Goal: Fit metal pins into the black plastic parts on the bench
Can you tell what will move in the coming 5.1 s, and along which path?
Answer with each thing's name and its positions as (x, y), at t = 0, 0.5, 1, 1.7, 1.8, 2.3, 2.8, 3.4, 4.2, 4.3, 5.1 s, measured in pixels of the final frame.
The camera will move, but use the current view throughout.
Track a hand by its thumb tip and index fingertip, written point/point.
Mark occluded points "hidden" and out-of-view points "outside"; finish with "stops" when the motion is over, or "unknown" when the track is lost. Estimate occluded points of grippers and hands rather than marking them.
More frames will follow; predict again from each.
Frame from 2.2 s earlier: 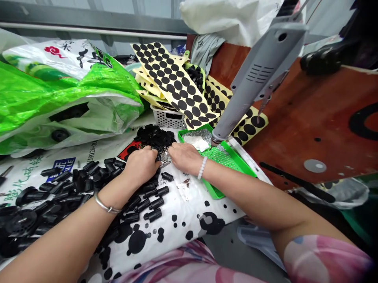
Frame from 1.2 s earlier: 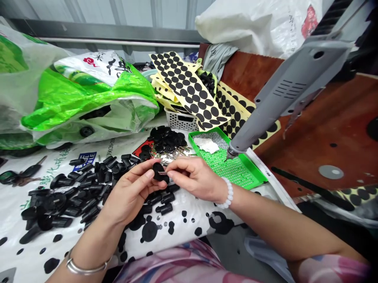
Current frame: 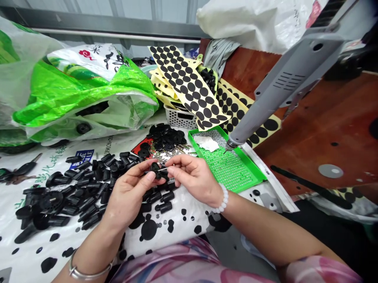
black plastic disc cap: (156, 169) (157, 170) (158, 179) (162, 182) (162, 182) (161, 189) (161, 188) (159, 190) (186, 157) (191, 156) (195, 164)
metal pin: (163, 169) (161, 172) (162, 176) (166, 181) (166, 181) (164, 187) (163, 186) (162, 188) (178, 160) hidden hidden
left hand: (155, 172)/(156, 160) (156, 178)/(155, 163) (162, 185)/(161, 169) (166, 191)/(161, 172) (167, 191)/(163, 174) (154, 191)/(159, 177) (152, 191)/(154, 178) (154, 191)/(161, 188) (171, 179)/(170, 166) (175, 182)/(172, 177) (166, 171)/(167, 165)
right hand: (169, 169)/(164, 167) (165, 173)/(161, 174) (168, 178)/(161, 174) (167, 183)/(168, 181) (166, 185)/(168, 182) (167, 188)/(165, 188) (160, 202)/(153, 178) (153, 212)/(154, 179) (188, 157)/(187, 155) (193, 156)/(192, 154) (199, 163)/(198, 162)

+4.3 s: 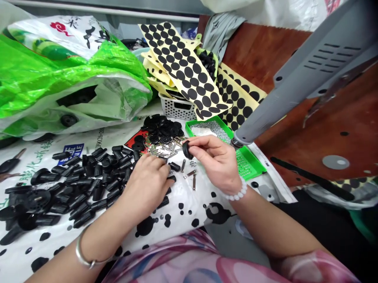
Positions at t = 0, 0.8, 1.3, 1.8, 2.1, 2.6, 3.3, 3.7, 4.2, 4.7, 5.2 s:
black plastic disc cap: (187, 149) (192, 158) (183, 169) (182, 168) (176, 175) (168, 175) (171, 180) (171, 185) (173, 189) (169, 196) (163, 192)
black plastic tube: hidden (162, 164) (155, 166) (162, 173) (163, 176) (162, 181) (163, 184) (162, 184) (164, 190) (160, 196) (155, 195)
left hand: (171, 177)/(168, 171) (161, 165)/(163, 159) (159, 168)/(159, 162) (168, 177)/(167, 170) (167, 180)/(168, 173) (170, 187)/(171, 184) (168, 193)/(169, 194) (168, 191)/(173, 186) (168, 195)/(171, 198) (162, 201)/(168, 205) (153, 198)/(162, 199)
right hand: (190, 149)/(189, 147) (196, 157)/(195, 155) (184, 169)/(183, 167) (186, 169)/(185, 165) (181, 177)/(178, 173) (181, 173)/(167, 171) (173, 192)/(161, 175) (176, 193)/(161, 177) (175, 203)/(163, 178) (168, 216)/(157, 187) (155, 219)/(154, 184)

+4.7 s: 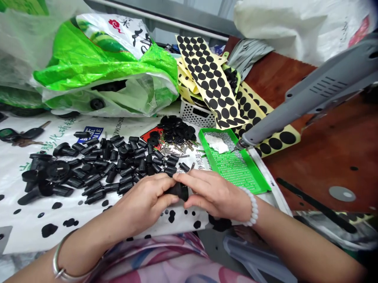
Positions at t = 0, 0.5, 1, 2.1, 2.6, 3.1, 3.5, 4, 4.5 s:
black plastic disc cap: (183, 191) (178, 186) (179, 182) (165, 174) hidden hidden hidden hidden (150, 164)
black plastic tube: (174, 189) (171, 187) (170, 182) hidden hidden hidden hidden hidden hidden
left hand: (175, 195)/(179, 200) (167, 190)/(173, 193) (173, 185)/(174, 189) (159, 176)/(166, 170) unknown
right hand: (184, 208)/(174, 180) (173, 207)/(172, 177) (179, 200)/(173, 168) (159, 178)/(169, 183) (192, 148)/(193, 147) (194, 145)/(194, 149) (197, 144)/(195, 148) (211, 152)/(206, 154) (190, 183)/(187, 185)

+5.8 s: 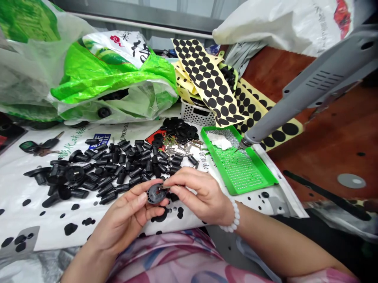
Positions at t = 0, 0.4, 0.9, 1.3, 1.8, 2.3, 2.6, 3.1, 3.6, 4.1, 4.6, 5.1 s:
black plastic disc cap: (156, 194) (156, 195) (159, 197) (158, 192) (161, 196) (165, 195) (168, 196) (170, 189) (173, 191) (166, 196) (165, 193) (168, 195)
metal pin: (165, 189) (163, 191) (164, 190) (165, 190) (165, 195) (169, 193) (170, 192) (173, 189) (175, 189) (169, 194) (168, 190) (173, 191)
left hand: (148, 195)/(157, 182) (152, 194)/(160, 183) (156, 194)/(164, 186) (153, 193)/(159, 181) (160, 204)/(159, 185) (168, 206)/(164, 187) (163, 207)/(164, 185) (160, 196)/(170, 188) (161, 193)/(168, 191) (160, 194)/(168, 195) (162, 196)/(168, 192) (164, 196)/(174, 194)
right hand: (175, 187)/(165, 186) (174, 196)/(163, 196) (168, 203)/(158, 201) (168, 193)/(168, 190) (168, 197)/(170, 202) (169, 193)/(172, 197) (174, 193)/(174, 196) (173, 205)/(171, 184) (170, 209)/(172, 181) (159, 210)/(165, 190) (160, 217)/(163, 176) (177, 197)/(175, 194)

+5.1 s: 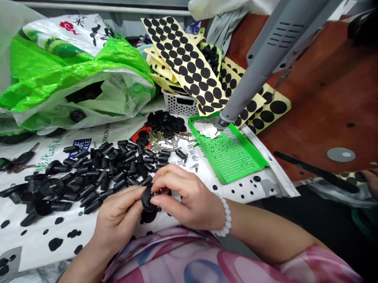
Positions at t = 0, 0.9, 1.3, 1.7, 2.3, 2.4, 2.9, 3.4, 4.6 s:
black plastic disc cap: (148, 198) (213, 182) (212, 168) (208, 153) (226, 153) (226, 151) (216, 170) (206, 195) (181, 187)
metal pin: (153, 193) (219, 183) (218, 167) (215, 152) (233, 154) (233, 151) (223, 168) (217, 198) hidden
black plastic tube: hidden hidden (182, 150) (190, 151) (206, 152) (206, 152) (186, 168) (184, 183) (172, 191)
left hand: (146, 199)/(157, 195) (188, 150)/(178, 153) (187, 154)/(183, 146) (193, 157)/(192, 147) (209, 155)/(209, 153) (208, 154)/(211, 155) (192, 176)/(186, 163) (185, 186)/(186, 177) (170, 197)/(178, 183)
right hand: (154, 201)/(153, 197) (220, 185)/(219, 181) (220, 171)/(219, 167) (215, 157)/(214, 152) (235, 157)/(229, 154) (235, 155)/(232, 151) (224, 172)/(224, 169) (214, 202)/(212, 195) (180, 201)/(186, 190)

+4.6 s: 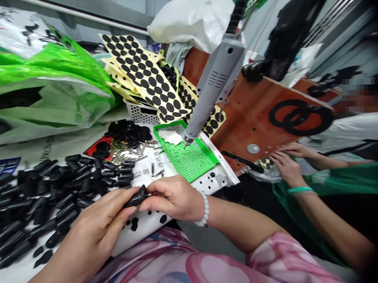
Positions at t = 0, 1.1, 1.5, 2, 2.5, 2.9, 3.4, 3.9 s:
black plastic disc cap: (142, 196) (138, 191) (133, 193) (127, 199) (128, 215) (127, 218) (131, 197) (138, 203)
black plastic tube: (132, 201) (129, 195) (127, 199) (114, 202) (118, 220) (115, 218) (123, 204) (126, 206)
left hand: (131, 208)/(140, 192) (122, 205)/(132, 186) (122, 203)/(131, 189) (115, 205)/(117, 185) (120, 221)/(128, 226) (116, 221)/(124, 220) (118, 209)/(126, 197) (130, 208)/(140, 202)
right hand: (138, 210)/(148, 198) (122, 212)/(138, 200) (124, 199)/(135, 205) (121, 214)/(114, 189) (122, 231)/(119, 203) (120, 226)/(115, 203) (121, 208)/(142, 212) (137, 219)/(126, 191)

